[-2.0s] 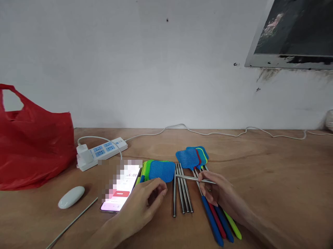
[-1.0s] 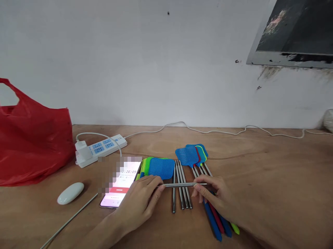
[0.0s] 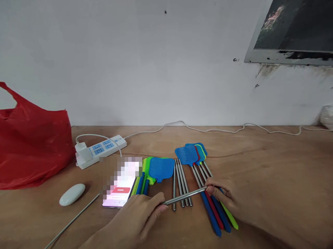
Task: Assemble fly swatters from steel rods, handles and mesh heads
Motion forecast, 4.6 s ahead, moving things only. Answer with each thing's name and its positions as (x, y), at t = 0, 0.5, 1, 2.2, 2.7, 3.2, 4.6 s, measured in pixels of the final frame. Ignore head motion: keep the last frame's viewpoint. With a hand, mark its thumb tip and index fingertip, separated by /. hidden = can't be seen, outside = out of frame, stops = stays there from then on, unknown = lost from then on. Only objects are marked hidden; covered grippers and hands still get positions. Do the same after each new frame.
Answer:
steel telescopic rod: (185, 196) (185, 204) (184, 203) (182, 207) (176, 194) (182, 209) (213, 191)
left hand: (165, 204)/(157, 218) (180, 206)/(177, 216) (179, 204)/(172, 218) (177, 209)/(169, 223) (157, 197)/(151, 208) (168, 207)/(163, 216) (155, 185)/(163, 171)
right hand: (205, 185)/(213, 200) (199, 197)/(202, 212) (207, 195)/(211, 210) (212, 197)/(228, 215) (220, 190)/(216, 191) (210, 202)/(207, 213) (198, 168)/(195, 177)

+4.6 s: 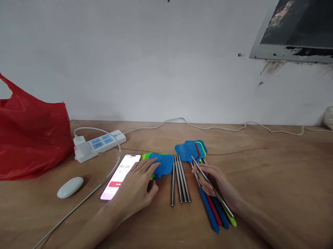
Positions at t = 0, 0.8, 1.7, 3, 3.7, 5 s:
steel telescopic rod: (212, 187) (212, 189) (215, 188) (214, 198) (213, 198) (219, 192)
blue mesh swatter head: (162, 165) (167, 175) (164, 163) (165, 166) (165, 167) (191, 142)
left hand: (153, 180)/(162, 166) (165, 185)/(162, 163) (157, 162)/(157, 162) (158, 165)/(158, 163) (159, 167)/(159, 163) (151, 172)/(143, 178)
right hand: (198, 164)/(194, 172) (196, 167)/(190, 176) (197, 167)/(191, 179) (191, 187)/(185, 192) (191, 189)/(185, 192) (202, 161)/(194, 168)

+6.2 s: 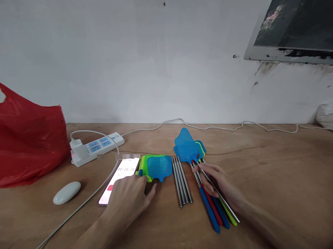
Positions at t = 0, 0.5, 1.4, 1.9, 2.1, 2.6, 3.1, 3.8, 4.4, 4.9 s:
steel telescopic rod: (217, 192) (217, 191) (217, 192) (217, 191) (218, 193) (194, 186) (191, 176) (187, 180) (186, 180) (185, 182)
blue mesh swatter head: (186, 145) (185, 145) (185, 145) (186, 145) (185, 146) (215, 147) (227, 146) (217, 157) (214, 160) (211, 163)
blue swatter handle: hidden (143, 201) (140, 224) (153, 224) (157, 212) (165, 209) (163, 202) (163, 198) (161, 197) (160, 199)
left hand: (152, 183)/(140, 193) (151, 182)/(143, 186) (153, 191)/(149, 198) (160, 210)/(148, 218) (163, 207)/(153, 218) (170, 208)/(168, 212) (170, 199)/(167, 205) (172, 196)/(171, 200) (170, 192)/(165, 201) (169, 195)/(167, 202)
right hand: (198, 162)/(193, 171) (199, 162)/(193, 171) (199, 163)/(193, 172) (199, 163)/(193, 172) (199, 163)/(196, 176) (204, 159)/(201, 167) (207, 159)/(202, 164) (195, 169)/(189, 179) (220, 149)/(216, 149) (215, 154)/(213, 158)

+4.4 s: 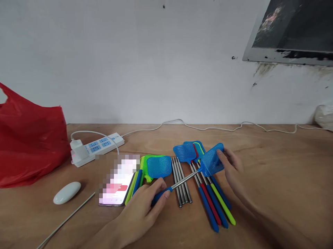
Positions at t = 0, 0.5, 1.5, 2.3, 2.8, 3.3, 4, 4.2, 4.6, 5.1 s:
steel telescopic rod: (185, 180) (184, 182) (176, 189) (176, 173) (191, 178) (205, 173) (199, 166) stops
blue mesh swatter head: (212, 160) (210, 163) (201, 174) (206, 155) (210, 146) (194, 141) (190, 147) stops
blue swatter handle: (160, 196) (159, 198) hidden (152, 189) (170, 213) (219, 202) (215, 203) stops
left hand: (170, 192)/(164, 201) (169, 195)/(166, 202) (167, 196)/(162, 206) (164, 185)/(158, 196) (173, 195)/(161, 212) (168, 195)/(161, 207) (158, 181)/(159, 188) (148, 187)/(161, 178) (156, 187)/(164, 180) (156, 185)/(164, 178)
right hand: (218, 150)/(215, 150) (214, 154)/(212, 159) (197, 172)/(196, 171) (217, 147)/(209, 156) (197, 167)/(191, 173) (201, 159)/(198, 159) (200, 165)/(197, 162) (195, 174)/(191, 175) (189, 190)/(183, 190) (191, 192)/(182, 183)

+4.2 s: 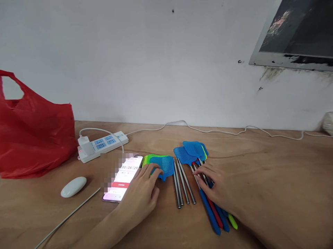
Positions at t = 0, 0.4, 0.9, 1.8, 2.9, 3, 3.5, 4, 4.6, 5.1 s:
steel telescopic rod: (187, 181) (185, 182) (187, 180) (207, 163) (205, 183) (201, 186) (191, 186) (184, 191) (182, 189) (171, 191)
left hand: (151, 185)/(164, 177) (159, 186)/(168, 179) (160, 185)/(167, 178) (162, 183)/(169, 179) (166, 190)/(173, 192) (168, 192)/(175, 194) (171, 192)/(169, 200) (171, 194)/(166, 201) (168, 191)/(160, 207) (157, 194)/(152, 203)
right hand: (198, 175)/(194, 177) (192, 191)/(186, 191) (194, 193)/(185, 183) (199, 176)/(194, 165) (213, 163)/(206, 180) (209, 166)/(205, 179) (195, 179)/(188, 185) (192, 188)/(199, 200) (196, 181)/(208, 199) (186, 190)/(187, 196)

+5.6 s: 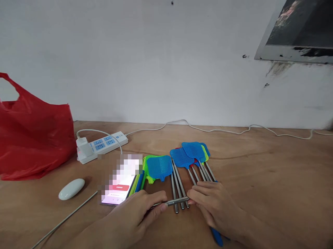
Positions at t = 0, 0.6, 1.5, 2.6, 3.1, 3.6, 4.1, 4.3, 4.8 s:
steel telescopic rod: (174, 202) (174, 207) (171, 208) (178, 210) (179, 213) (177, 214) (174, 207) (178, 210) (171, 204)
left hand: (166, 205)/(160, 219) (172, 204)/(159, 221) (166, 209)/(157, 224) (174, 212)/(169, 223) (173, 216)/(167, 228) (173, 215)/(165, 227) (156, 210)/(148, 223) (167, 212)/(160, 224) (159, 209)/(151, 221)
right hand: (194, 194)/(195, 210) (202, 197)/(201, 210) (203, 203)/(202, 214) (197, 213)/(194, 219) (194, 215)/(193, 222) (199, 209)/(203, 220) (221, 194)/(217, 203) (205, 204)/(205, 216) (205, 196)/(201, 204)

